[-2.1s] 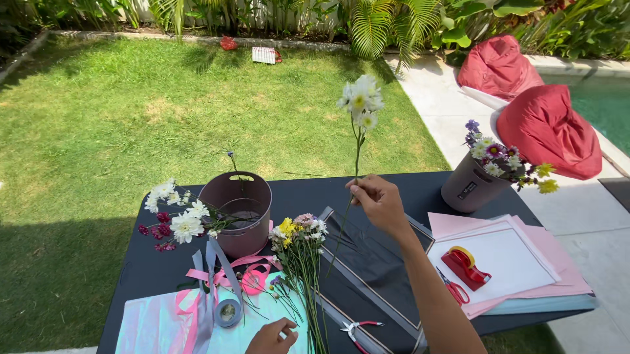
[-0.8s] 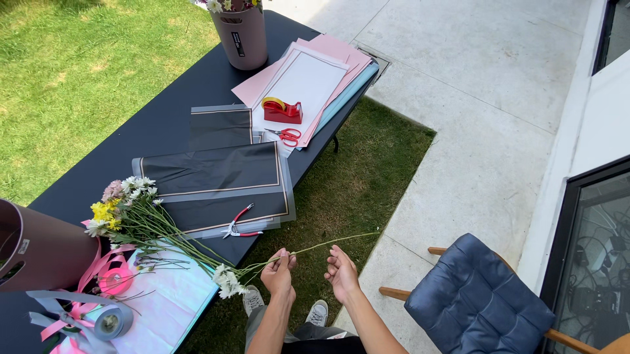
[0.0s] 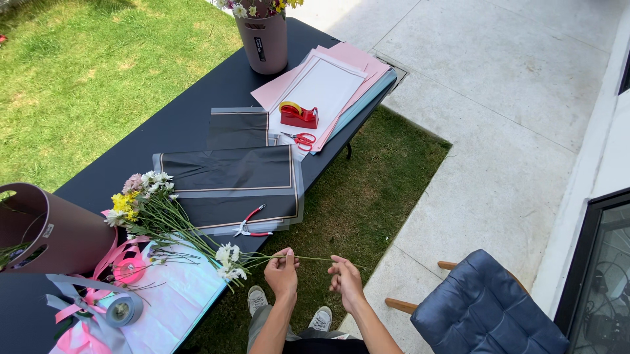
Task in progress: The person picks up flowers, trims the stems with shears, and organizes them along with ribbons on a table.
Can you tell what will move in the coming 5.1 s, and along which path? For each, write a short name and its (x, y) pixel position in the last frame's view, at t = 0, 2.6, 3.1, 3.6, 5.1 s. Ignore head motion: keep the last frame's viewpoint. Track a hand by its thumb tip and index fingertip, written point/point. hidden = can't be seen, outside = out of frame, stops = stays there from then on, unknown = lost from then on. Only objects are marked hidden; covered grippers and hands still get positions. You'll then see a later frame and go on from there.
right hand: (338, 263)/(331, 256) (26, 242)/(20, 245) (32, 217)/(26, 222) (20, 234)/(12, 237) (11, 227)/(13, 229)

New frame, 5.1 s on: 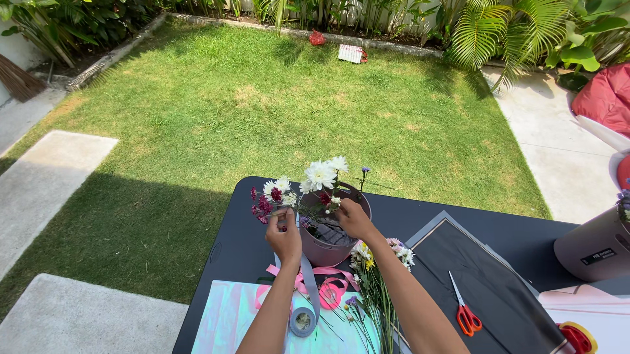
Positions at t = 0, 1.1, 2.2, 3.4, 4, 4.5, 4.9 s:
white chrysanthemum stem with large blooms: (327, 191) (327, 199) (628, 232) outside outside outside outside
left hand: (290, 213)/(291, 213) (310, 218)/(313, 212) (413, 287)/(412, 275) outside outside outside outside
right hand: (335, 211)/(337, 216) (338, 215)/(342, 220) (555, 255)/(534, 237) outside outside outside outside

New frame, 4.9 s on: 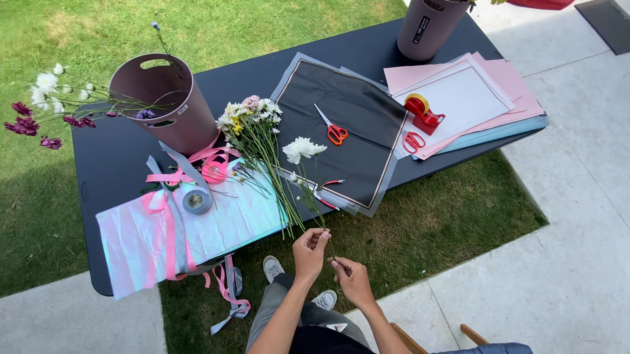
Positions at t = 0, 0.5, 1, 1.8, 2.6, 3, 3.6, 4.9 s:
white chrysanthemum stem with large blooms: (313, 202) (292, 187) (285, 170) (350, 151) (413, 192) (419, 199) (404, 193) (275, 146)
left hand: (326, 233)/(329, 231) (306, 220)/(307, 221) (293, 198)/(295, 200) (343, 192)/(344, 192) (401, 231)/(400, 229) (406, 236)/(404, 236) (390, 227)/(393, 227) (279, 312)/(278, 312)
right hand: (333, 262)/(326, 261) (316, 249)/(313, 252) (305, 230)/(301, 233) (350, 175)/(350, 175) (408, 241)/(419, 236) (417, 252)/(427, 246) (396, 255)/(399, 249) (286, 184)/(285, 174)

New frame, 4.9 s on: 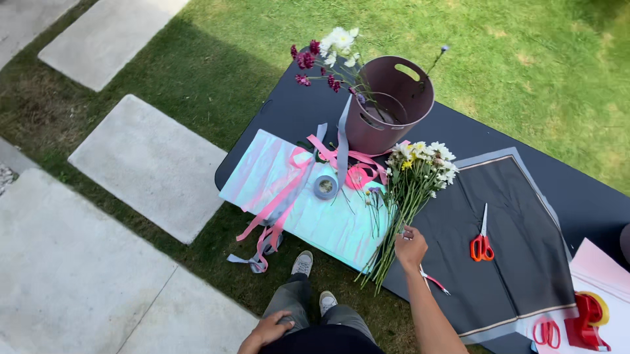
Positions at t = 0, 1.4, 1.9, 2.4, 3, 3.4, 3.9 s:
pink and gray ribbon bow: (264, 250) (259, 265) (244, 260) (239, 260) (300, 196) (307, 160) (304, 164)
right hand: (394, 237)/(400, 229) (255, 279)/(257, 271) (249, 272)/(248, 266) (239, 267)/(237, 261) (303, 192)/(300, 182) (323, 147)/(318, 140) (316, 213)/(321, 186)

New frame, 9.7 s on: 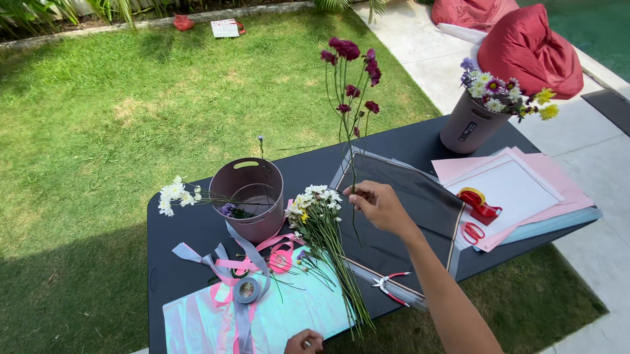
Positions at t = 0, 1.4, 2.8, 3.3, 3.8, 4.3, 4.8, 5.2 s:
magenta flower stem: (350, 133) (407, 316) (481, 269) (488, 261) (440, 275) (428, 271) stops
left hand: (326, 329)/(328, 331) (445, 335)/(444, 338) (502, 326)/(499, 322) (498, 321)/(481, 311) (456, 325)/(450, 315) (443, 323)/(439, 317) (444, 322)/(438, 316) (444, 321)/(437, 311)
right hand: (352, 196)/(351, 200) outside outside outside/(482, 343) (459, 318)/(455, 318) (449, 319)/(444, 316) (441, 333)/(434, 327) (436, 327)/(429, 321)

